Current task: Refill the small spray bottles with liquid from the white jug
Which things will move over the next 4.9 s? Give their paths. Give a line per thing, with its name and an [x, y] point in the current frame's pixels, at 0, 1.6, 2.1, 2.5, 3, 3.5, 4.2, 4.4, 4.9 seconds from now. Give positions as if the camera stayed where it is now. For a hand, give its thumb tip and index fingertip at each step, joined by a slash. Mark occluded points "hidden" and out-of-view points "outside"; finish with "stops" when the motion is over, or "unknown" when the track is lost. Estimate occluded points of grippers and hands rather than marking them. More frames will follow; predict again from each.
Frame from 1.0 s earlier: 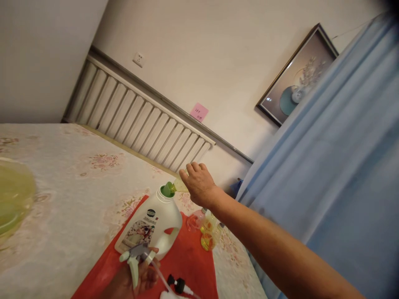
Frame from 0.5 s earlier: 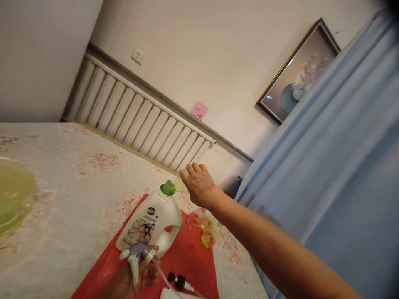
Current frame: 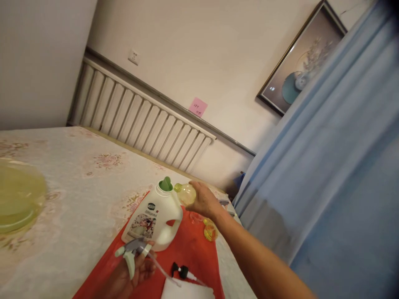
smooth yellow spray bottle: [186, 194] outside outside outside outside outside outside outside outside
gray trigger spray head: [135, 248] [189, 291] [180, 282] outside outside [191, 298] [202, 296] [200, 291] [206, 291]
left hand: [147, 253]/[148, 245] outside/[199, 283] [198, 291]/[192, 279] outside/[198, 293] outside outside outside/[211, 295] outside/[203, 291] outside
right hand: [188, 208]/[189, 185] outside/[203, 279] outside/[201, 287] outside/[200, 289] outside/[198, 294] outside outside outside outside

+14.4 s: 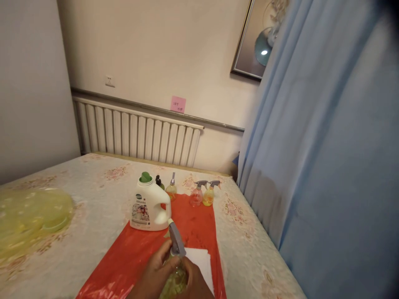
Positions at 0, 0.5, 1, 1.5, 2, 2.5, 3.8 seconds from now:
gray trigger spray head: [176, 241] [177, 243] [175, 245] [174, 247] [177, 243] [175, 248] [156, 218]
left hand: [180, 255]/[181, 246] [182, 258]/[178, 251] [181, 262]/[176, 254] [178, 263]/[180, 255] [180, 263]/[180, 252] [179, 267]/[181, 255] [167, 230]/[168, 225]

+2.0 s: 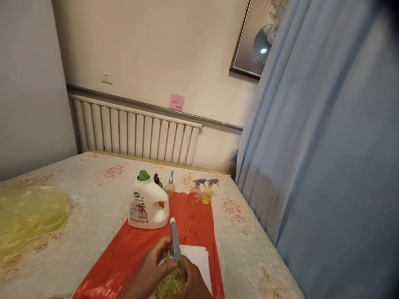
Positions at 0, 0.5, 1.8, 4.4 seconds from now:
ribbed yellow spray bottle: [171, 281] [170, 284] [174, 285] [157, 173]
gray trigger spray head: [175, 241] [173, 245] [153, 216] hidden
left hand: [178, 261]/[177, 250] [177, 264]/[179, 252] [164, 228]/[165, 223] unknown
right hand: outside/[167, 257] outside/[167, 258] outside/[172, 264] [166, 175]/[160, 167]

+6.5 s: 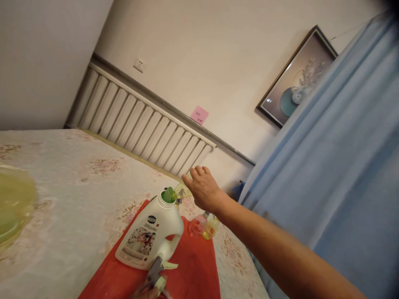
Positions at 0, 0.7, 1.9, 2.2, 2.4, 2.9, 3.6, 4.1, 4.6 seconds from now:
ribbed yellow spray bottle: [186, 184] [199, 231] outside outside outside outside outside outside outside
gray trigger spray head: hidden [140, 284] outside outside outside outside outside outside outside
right hand: [194, 190]/[186, 179] [201, 246]/[200, 219] outside outside outside outside outside outside outside

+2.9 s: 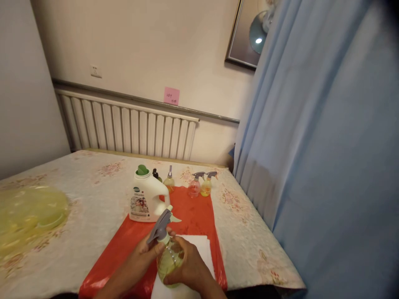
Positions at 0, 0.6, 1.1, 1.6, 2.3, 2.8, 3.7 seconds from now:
ribbed yellow spray bottle: [170, 262] [170, 266] [169, 274] [166, 279] [166, 282] [166, 278] [172, 276]
gray trigger spray head: [159, 230] [163, 227] [168, 227] [165, 231] [166, 229] [168, 224] [176, 229]
right hand: [162, 287]/[165, 244] [162, 290]/[167, 246] [162, 296]/[163, 258] outside/[160, 267] outside/[157, 270] [163, 298]/[162, 257] outside/[167, 264]

